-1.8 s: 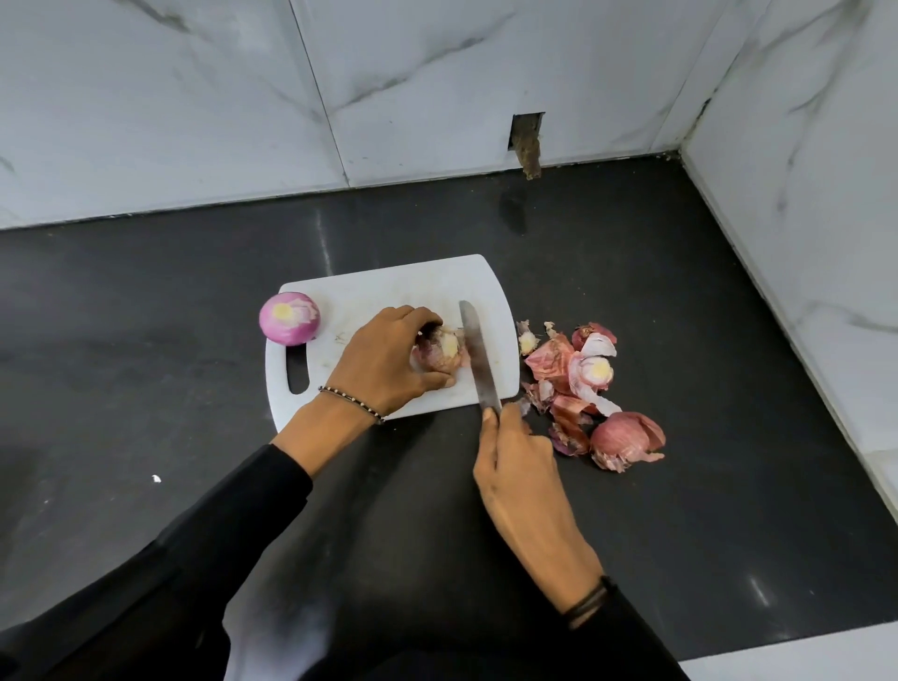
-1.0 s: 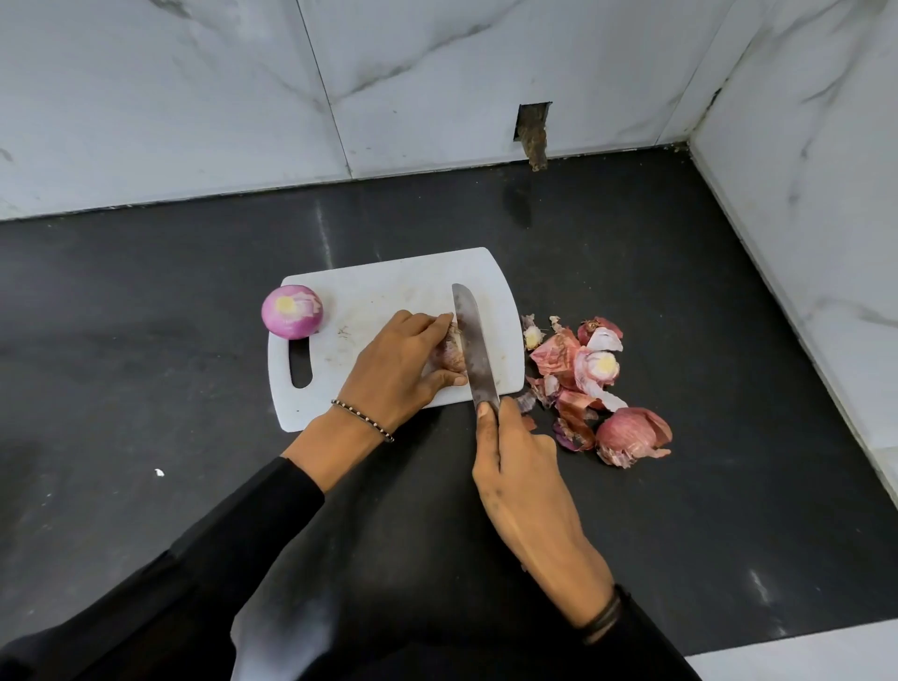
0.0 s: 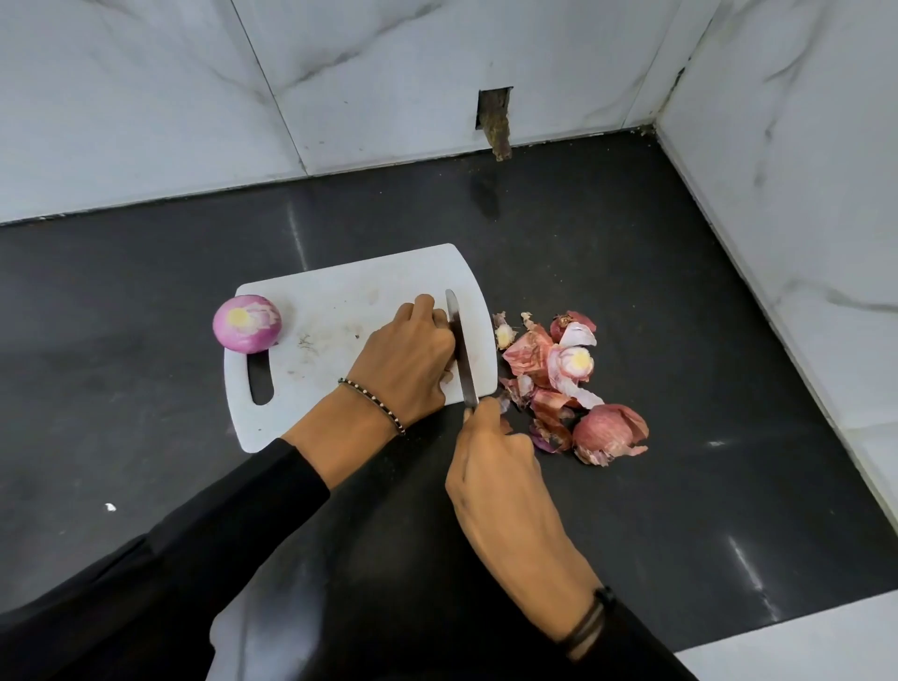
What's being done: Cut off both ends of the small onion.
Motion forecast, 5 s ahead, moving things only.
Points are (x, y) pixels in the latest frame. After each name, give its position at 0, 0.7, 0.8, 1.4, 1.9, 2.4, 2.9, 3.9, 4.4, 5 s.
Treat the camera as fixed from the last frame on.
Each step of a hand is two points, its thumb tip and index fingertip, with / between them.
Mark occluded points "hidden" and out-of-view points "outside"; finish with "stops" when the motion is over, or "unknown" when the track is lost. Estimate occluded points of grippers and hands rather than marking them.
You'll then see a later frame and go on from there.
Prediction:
small red onion: (449, 357) (448, 356) (451, 356) (448, 349) (450, 350) (443, 349) (425, 357) (424, 364) (431, 361) (433, 370)
black-handled kitchen knife: (469, 389) (456, 374) (457, 374) (464, 384) (466, 380) (471, 388) (515, 398) (492, 408) (493, 409) (469, 410)
left hand: (447, 357)/(444, 316) (443, 359)/(437, 327) (444, 361)/(439, 328) (446, 364)/(434, 335) (445, 363)/(440, 331) (437, 370)/(433, 322) (443, 380)/(417, 321) (453, 391)/(431, 341) (441, 389)/(437, 333) (445, 403)/(439, 337)
right hand: (473, 430)/(470, 422) (458, 406)/(462, 393) (459, 410)/(465, 393) (466, 429)/(469, 398) (470, 425)/(474, 393) (481, 431)/(487, 400) (510, 420)/(511, 433) (492, 424)/(490, 444) (492, 426)/(487, 459) (465, 439)/(465, 453)

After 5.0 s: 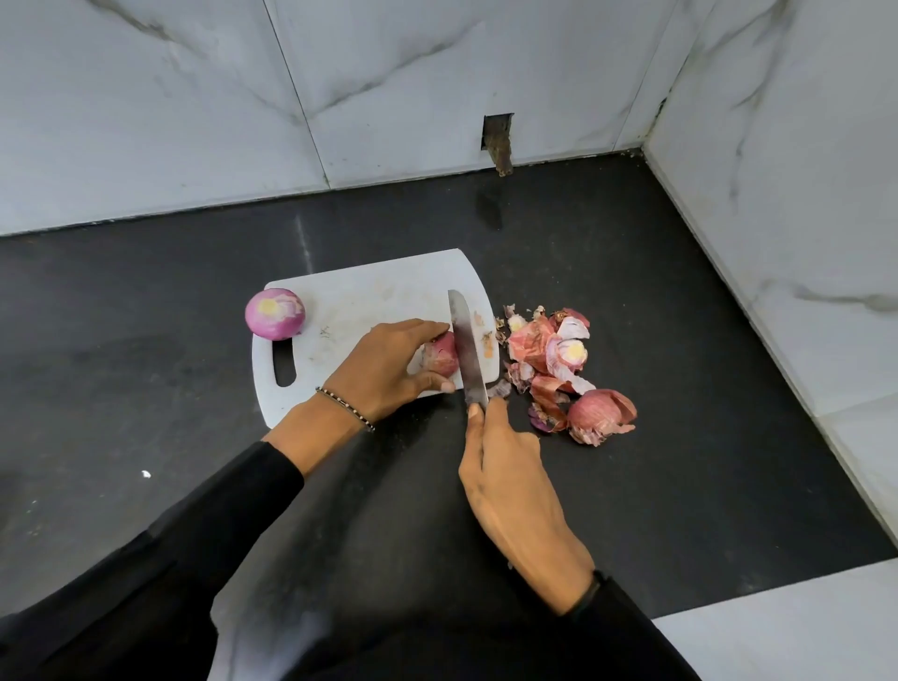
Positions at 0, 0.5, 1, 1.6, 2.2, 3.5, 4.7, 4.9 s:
small red onion: (441, 354) (445, 367) (436, 359) (427, 356) (437, 339) (442, 330) stops
black-handled kitchen knife: (473, 385) (475, 383) (475, 386) (465, 386) (474, 362) (467, 353) (460, 349) (458, 335)
left hand: (451, 383)/(446, 326) (451, 390)/(459, 324) (462, 389)/(438, 337) (419, 385)/(430, 327) (450, 361)/(441, 309) (429, 345)/(441, 304) (418, 340)/(432, 333) (419, 339)/(437, 317)
right hand: (469, 409)/(468, 425) (468, 398)/(466, 419) (471, 397)/(465, 408) (464, 399)/(465, 426) (475, 373)/(475, 403) (465, 380)/(469, 387) (457, 368)/(458, 380) (458, 364)/(457, 366)

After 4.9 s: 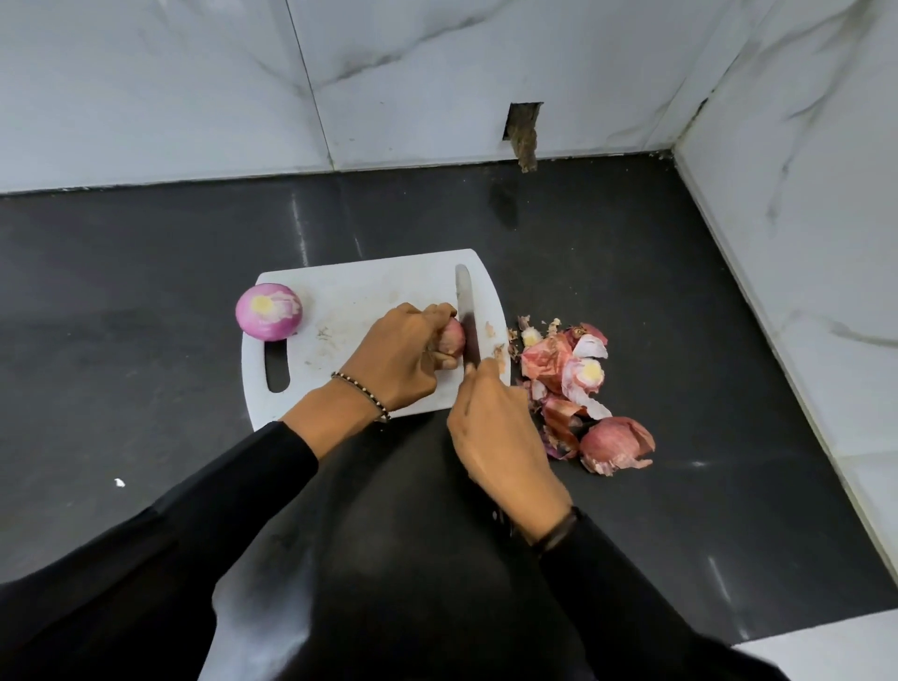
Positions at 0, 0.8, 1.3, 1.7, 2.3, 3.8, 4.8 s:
small red onion: (450, 337) (460, 341) (452, 337) (424, 343) (433, 342) (435, 340) (428, 352)
black-handled kitchen knife: (471, 352) (479, 380) (471, 367) (494, 369) (464, 369) (466, 382) (486, 385)
left hand: (428, 352)/(448, 329) (441, 356)/(461, 310) (446, 354)/(454, 322) (427, 367)/(427, 315) (440, 367)/(427, 308) (437, 356)/(433, 301) (419, 374)/(416, 314)
right hand: (470, 386)/(468, 386) (475, 404)/(471, 414) (476, 406)/(479, 387) (490, 377)/(482, 408) (460, 387)/(459, 408) (473, 414)/(476, 407) (486, 405)/(491, 418)

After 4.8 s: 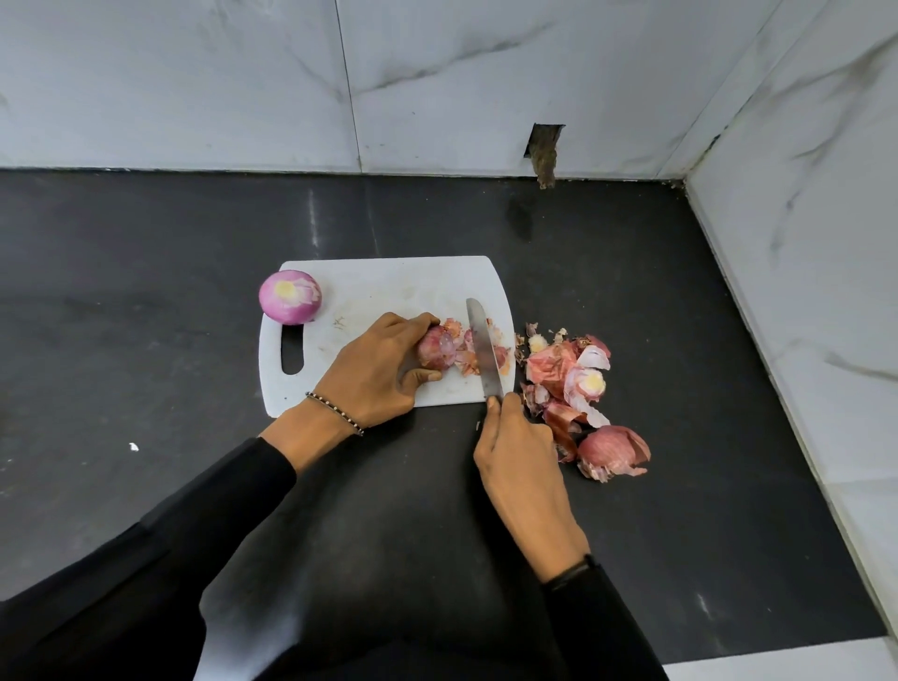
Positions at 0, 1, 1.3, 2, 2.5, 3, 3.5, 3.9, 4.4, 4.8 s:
small red onion: (438, 348) (411, 351) (411, 350) (411, 350) (362, 334) (355, 339) (329, 352) (361, 364) (374, 359) (407, 367)
black-handled kitchen knife: (491, 383) (474, 400) (519, 403) (491, 415) (423, 409) (480, 412) (404, 415) (535, 453) (428, 424) (492, 437)
left hand: (427, 368)/(429, 311) (422, 372)/(406, 319) (419, 337)/(417, 311) (436, 374)/(399, 300) (376, 359)/(349, 293) (379, 365)/(349, 309) (355, 376)/(314, 320) (385, 392)/(355, 336) (397, 391)/(368, 329) (426, 394)/(398, 330)
right hand: (490, 402)/(493, 416) (473, 406)/(475, 425) (517, 409)/(510, 427) (487, 414)/(471, 442) (428, 408)/(430, 431) (478, 412)/(475, 425) (410, 413)/(416, 422) (529, 441)/(530, 449) (433, 418)/(441, 429) (496, 431)/(500, 434)

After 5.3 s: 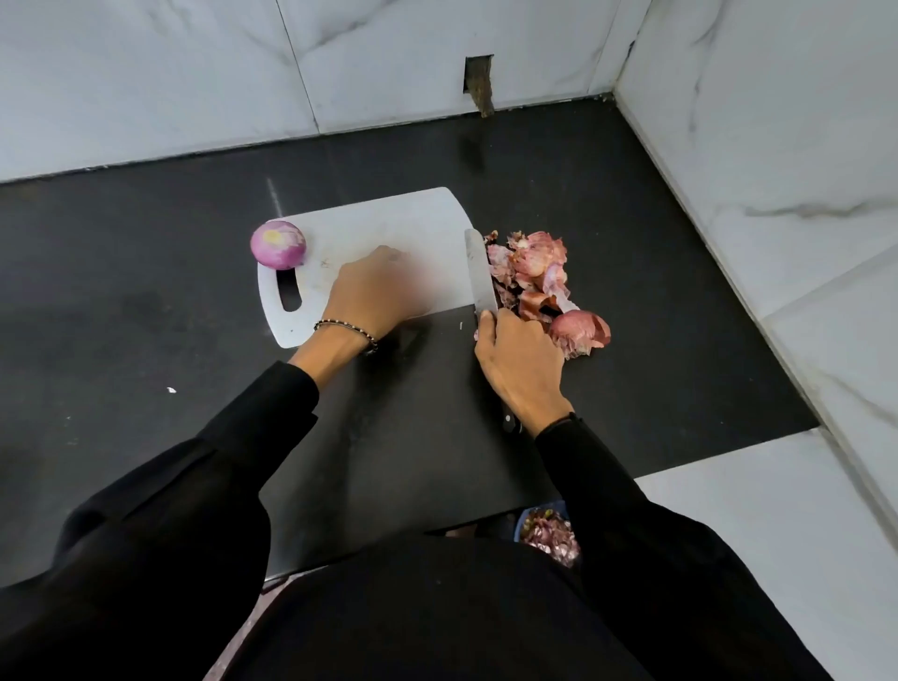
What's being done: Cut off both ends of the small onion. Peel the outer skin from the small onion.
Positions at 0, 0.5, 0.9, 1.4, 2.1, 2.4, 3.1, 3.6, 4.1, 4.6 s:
small red onion: (403, 285) (406, 259) (428, 271) (462, 281) (493, 287) (497, 281) (501, 271) (504, 270) (501, 268) (512, 271)
black-handled kitchen knife: (484, 300) (427, 275) (434, 290) (423, 283) stops
left hand: (430, 301)/(400, 256) (430, 279)/(396, 238) (446, 293)/(420, 248) (485, 303)/(469, 255) (510, 316)/(506, 255) (511, 308)/(503, 257) (510, 301)/(503, 254) (509, 293)/(505, 248) (509, 292)/(505, 258) (531, 300)/(519, 243)
right hand: (491, 308)/(496, 329) (427, 281)/(440, 291) (446, 303)/(450, 315) (478, 253)/(486, 244) (529, 255)/(522, 263) (556, 261)/(547, 269) (533, 249)/(536, 244) (524, 275)/(523, 258) (542, 275)/(540, 273) (525, 279)/(532, 264)

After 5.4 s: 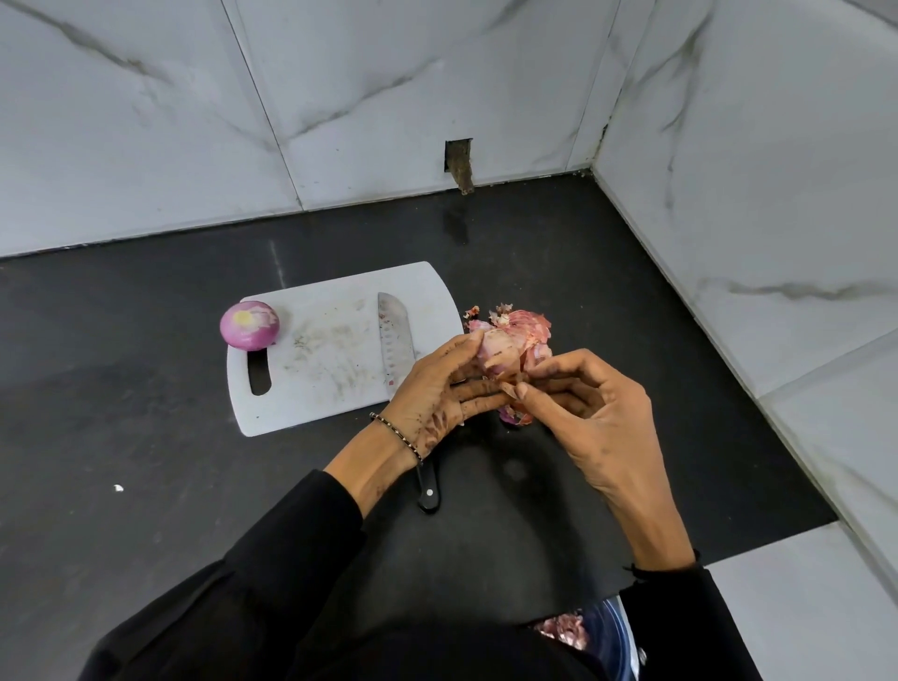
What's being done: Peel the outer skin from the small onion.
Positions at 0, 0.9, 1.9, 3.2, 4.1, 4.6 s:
small red onion: (498, 355) (481, 366) (501, 360) (497, 370) (502, 399) (488, 420)
strip of onion skin: (511, 382) (536, 395) (512, 447) stops
left hand: (482, 337)/(498, 341) (473, 340)/(493, 355) (484, 345)/(508, 333) (479, 356)/(508, 338) (490, 378)/(522, 359) (482, 398)/(512, 384)
right hand: (518, 394)/(529, 379) (575, 387)/(587, 375) (513, 391)/(525, 343) (484, 407)/(521, 379) (492, 434)/(517, 395) (469, 460)/(500, 430)

